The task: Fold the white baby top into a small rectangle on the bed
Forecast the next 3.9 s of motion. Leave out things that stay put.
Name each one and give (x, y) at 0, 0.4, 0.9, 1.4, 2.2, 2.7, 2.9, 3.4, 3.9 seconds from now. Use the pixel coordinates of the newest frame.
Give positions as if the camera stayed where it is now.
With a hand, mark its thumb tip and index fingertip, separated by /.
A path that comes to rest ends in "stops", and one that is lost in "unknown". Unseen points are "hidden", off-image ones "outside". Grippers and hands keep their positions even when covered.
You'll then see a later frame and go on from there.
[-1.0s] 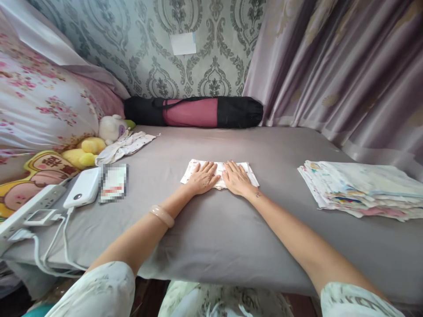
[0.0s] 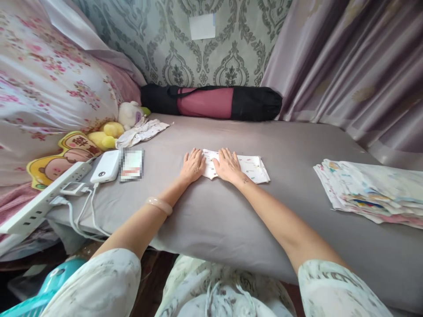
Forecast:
left hand: (204, 159)/(204, 152) (200, 158)/(201, 151) (196, 155)/(197, 150) (189, 150)/(196, 152) (211, 165)/(213, 158) (214, 168)/(213, 158) (214, 168)/(213, 158) (217, 173)/(214, 158) (214, 167)/(212, 157)
right hand: (215, 159)/(220, 151) (213, 161)/(218, 153) (203, 160)/(208, 151) (196, 160)/(201, 152) (217, 163)/(215, 155) (225, 164)/(225, 156) (224, 163)/(224, 155) (235, 167)/(236, 158) (246, 167)/(250, 159)

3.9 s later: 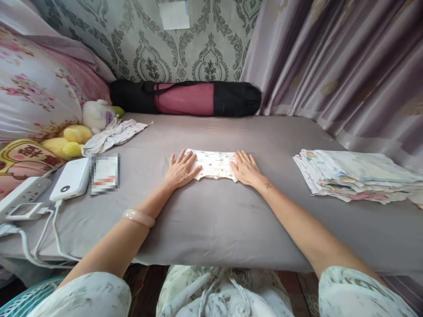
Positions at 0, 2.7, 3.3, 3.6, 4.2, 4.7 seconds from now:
folded white patterned baby top: (215, 165) (243, 159) (375, 150) (397, 156) (383, 160) (370, 163)
left hand: (200, 167)/(197, 156) (227, 144)/(217, 144) (341, 136)/(329, 137) (370, 141)/(352, 144) (351, 153)/(339, 156) (332, 159)/(327, 153)
right hand: (232, 163)/(236, 154) (271, 155)/(274, 162) outside outside outside outside/(422, 158)

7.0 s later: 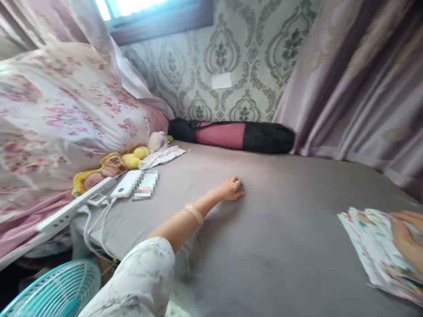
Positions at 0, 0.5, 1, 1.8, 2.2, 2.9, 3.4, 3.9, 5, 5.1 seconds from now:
white baby top with bear print: (162, 156) (162, 156) (162, 156) (163, 153) (167, 142) (217, 150) (232, 174) (245, 195) (244, 187) (244, 188)
left hand: (243, 194)/(242, 185) (199, 171)/(201, 170) (146, 161)/(146, 161) (149, 160)/(144, 158) (161, 134)/(159, 135) (215, 122)/(214, 125) (225, 146)/(230, 144) (247, 175)/(249, 172) (219, 170)/(221, 175) (219, 174)/(221, 178)

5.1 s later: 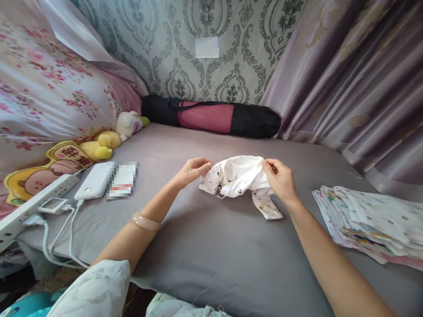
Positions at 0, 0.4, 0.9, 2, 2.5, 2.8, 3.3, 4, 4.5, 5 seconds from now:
white baby top with bear print: (238, 177) (240, 176) (245, 174) (240, 147) (239, 140) (242, 147) (245, 152) (230, 222) (227, 207) (224, 185)
left hand: (213, 164)/(214, 167) (225, 163)/(222, 166) (224, 141)/(222, 145) unknown
right hand: (263, 163)/(262, 165) (266, 164)/(264, 165) (277, 162)/(271, 161) (269, 117)/(267, 123) (278, 116)/(275, 121) (279, 120)/(274, 125) (280, 126)/(276, 132) (266, 169)/(267, 174) (248, 173)/(248, 178) (244, 161)/(244, 164)

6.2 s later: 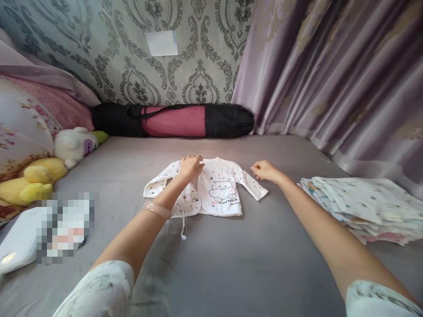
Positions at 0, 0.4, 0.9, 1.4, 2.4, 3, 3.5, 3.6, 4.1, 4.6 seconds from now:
left hand: (202, 164)/(202, 161) (214, 180)/(219, 173) (227, 183)/(222, 174) (223, 182)/(220, 172) (196, 190)/(197, 182) (154, 187)/(149, 189) (140, 177)/(147, 169) (139, 185)/(148, 175) (136, 177)/(137, 170) (143, 175)/(145, 171)
right hand: (249, 168)/(252, 172) (258, 188)/(262, 190) (267, 169)/(265, 167) (273, 173)/(270, 171) (207, 168)/(214, 160) (189, 167)/(182, 162) (175, 171)/(177, 163) (173, 172)/(177, 163) (175, 174)/(177, 164) (188, 160)/(185, 155)

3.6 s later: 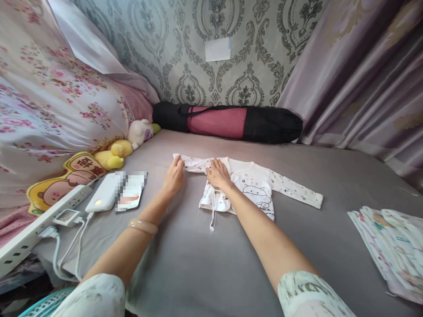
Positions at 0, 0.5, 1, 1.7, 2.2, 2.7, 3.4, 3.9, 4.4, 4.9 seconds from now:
left hand: (180, 173)/(187, 166) (177, 166)/(178, 160) (184, 165)/(185, 162) (219, 201)/(223, 196) (221, 193)/(219, 197) (230, 195)/(232, 197) (238, 215)/(240, 222) (237, 204)/(237, 209) (228, 202)/(228, 196) (228, 203)/(217, 187)
right hand: (207, 168)/(211, 160) (209, 170)/(211, 161) (224, 159)/(220, 154) (229, 204)/(230, 196) (234, 197)/(233, 193) (236, 184)/(237, 188) (232, 185)/(231, 188) (233, 190)/(233, 193) (231, 171)/(233, 170) (237, 167)/(235, 166)

